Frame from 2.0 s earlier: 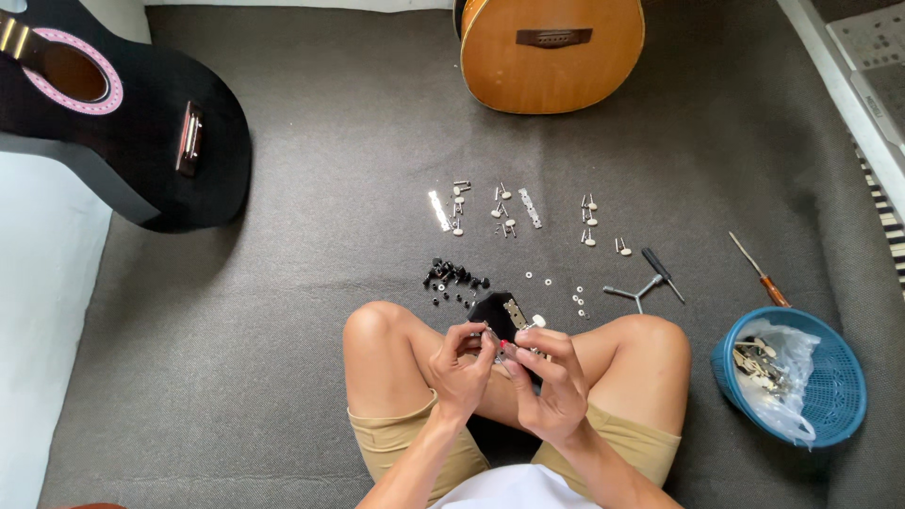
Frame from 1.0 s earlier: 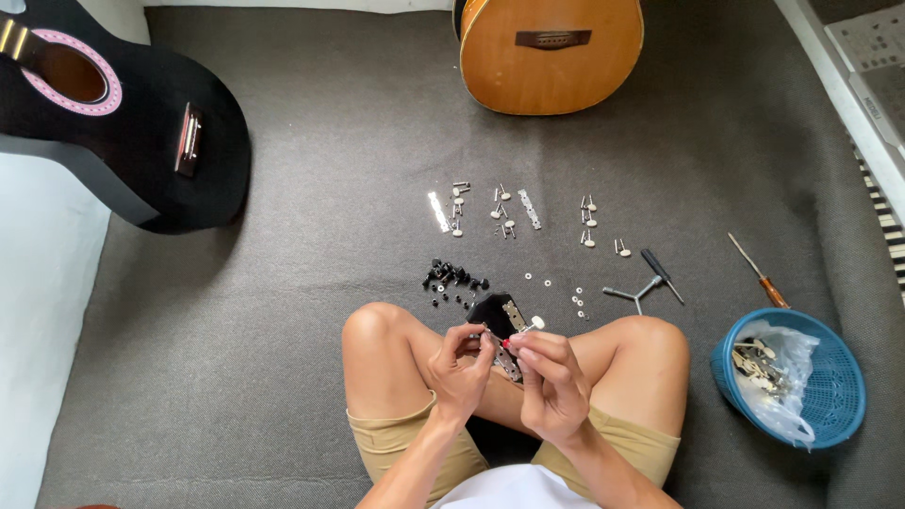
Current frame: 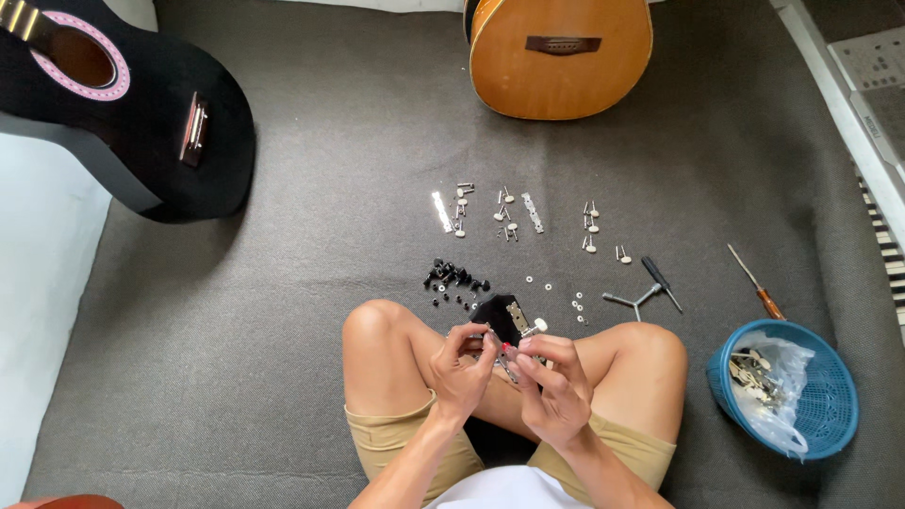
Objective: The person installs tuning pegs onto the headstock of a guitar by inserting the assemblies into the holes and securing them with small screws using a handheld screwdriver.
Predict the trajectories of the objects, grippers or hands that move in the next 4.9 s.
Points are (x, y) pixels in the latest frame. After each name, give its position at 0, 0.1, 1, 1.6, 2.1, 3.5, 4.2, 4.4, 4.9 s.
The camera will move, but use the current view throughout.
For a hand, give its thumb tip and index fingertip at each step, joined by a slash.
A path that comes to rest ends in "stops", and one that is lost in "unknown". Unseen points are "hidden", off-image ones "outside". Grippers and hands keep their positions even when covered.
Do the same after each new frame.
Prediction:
small red-handled screwdriver: (509, 349) (507, 346) (509, 347) (517, 349) (633, 306) hidden hidden hidden hidden
black guitar with partly fitted tuning pegs: (502, 318) (502, 317) (501, 318) (503, 318) (507, 329) (530, 322) stops
tiny metal screw: hidden hidden hidden hidden hidden (572, 247) (586, 239) (565, 227) (539, 287)
left hand: (489, 337)/(486, 332) (489, 336)/(485, 333) (487, 337)/(485, 332) (491, 338)/(484, 330) (487, 332)/(484, 329) (571, 248)/(566, 244) (585, 238)/(579, 231) (568, 226)/(563, 226) (464, 290)/(497, 303)
right hand: (520, 366)/(521, 359) (520, 365)/(520, 358) (516, 362)/(525, 359) (535, 366)/(538, 359) (646, 311)/(640, 299) (683, 306)/(676, 297) (677, 306)/(669, 295) (677, 304)/(671, 294) (685, 322)/(689, 302)

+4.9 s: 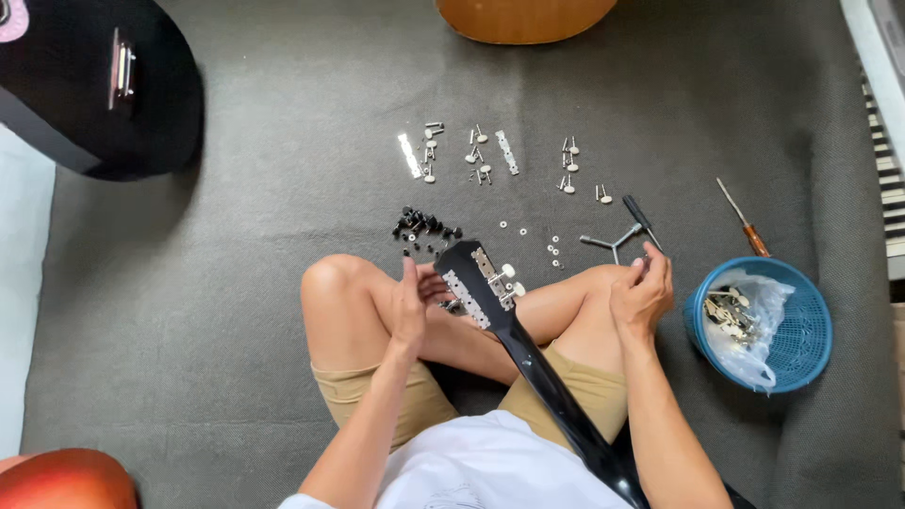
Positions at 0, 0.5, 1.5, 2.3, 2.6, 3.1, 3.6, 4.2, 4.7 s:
small red-handled screwdriver: hidden (540, 344) (493, 365) (478, 356) (480, 345) hidden hidden (458, 346) (473, 344)
black guitar with partly fitted tuning pegs: (475, 283) (458, 300) (458, 298) (460, 293) (458, 293) (456, 288) (449, 293) (451, 291) (468, 276)
tiny metal screw: (493, 245) (461, 330) (464, 327) (467, 326) (464, 327) hidden hidden hidden hidden
left hand: (407, 260)/(446, 268) (458, 329)/(452, 319) (461, 331)/(460, 321) (464, 328)/(461, 322) (466, 332)/(465, 326) (460, 321)/(459, 327) (454, 330)/(453, 329) (455, 329)/(455, 327) (470, 311)/(472, 304)
right hand: (644, 266)/(647, 244) (565, 333)/(567, 327) (506, 369)/(504, 359) (486, 364)/(478, 352) (486, 355)/(476, 335) (479, 333)/(477, 323) (481, 361)/(474, 328) (487, 348)/(480, 318) (474, 356)/(476, 347)

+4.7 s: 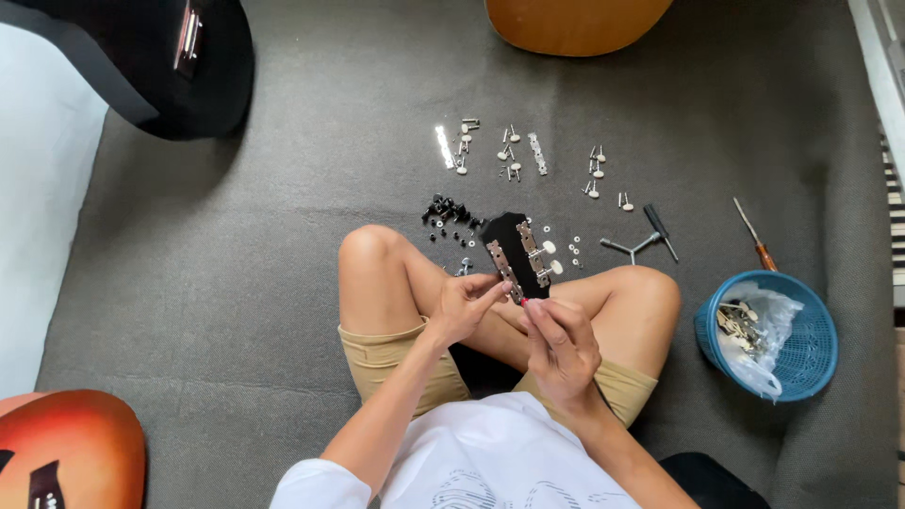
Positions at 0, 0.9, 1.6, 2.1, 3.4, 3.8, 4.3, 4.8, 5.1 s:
small red-handled screwdriver: (525, 301) (532, 301) (537, 300) (547, 298) stops
right hand: (522, 313)/(529, 303) (529, 313)/(554, 298) (538, 326)/(537, 317) (547, 317)/(555, 307) (538, 320)/(553, 312) (544, 324)/(557, 316) (561, 321)/(553, 312) (541, 316)/(558, 311) (550, 319)/(559, 309)

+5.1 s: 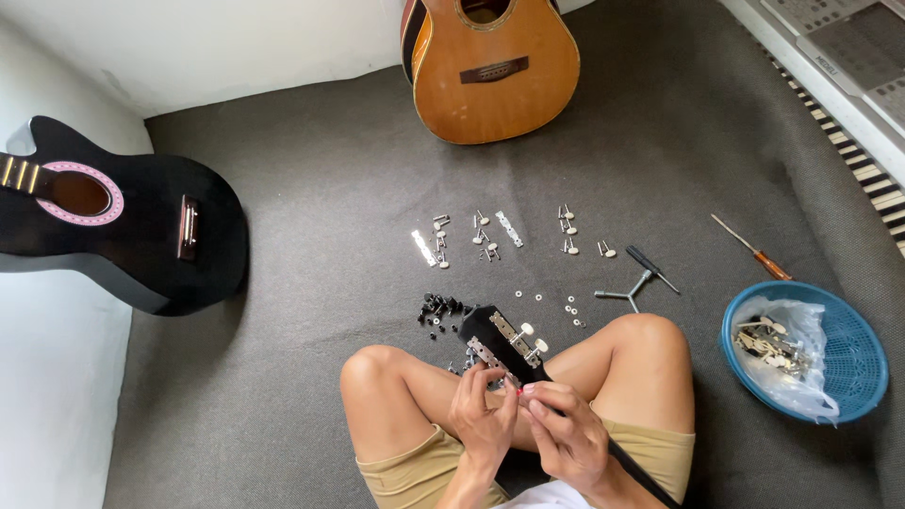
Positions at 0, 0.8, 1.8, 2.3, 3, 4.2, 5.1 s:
right hand: (531, 415)/(533, 406) (535, 416)/(534, 407) (534, 422)/(515, 416) (529, 417)/(522, 411) (536, 417)/(526, 406) (535, 418)/(524, 409) (537, 414)/(541, 406)

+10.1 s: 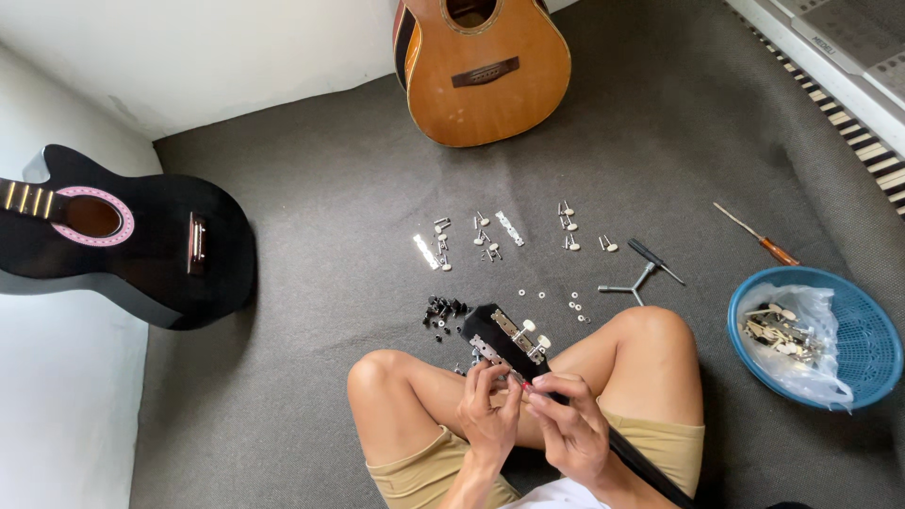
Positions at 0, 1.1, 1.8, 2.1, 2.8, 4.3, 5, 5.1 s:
right hand: (535, 408)/(533, 399) (538, 409)/(536, 393) (539, 404)/(537, 394) (541, 401)/(541, 391) (541, 399)/(536, 387) (538, 391)/(538, 381) stops

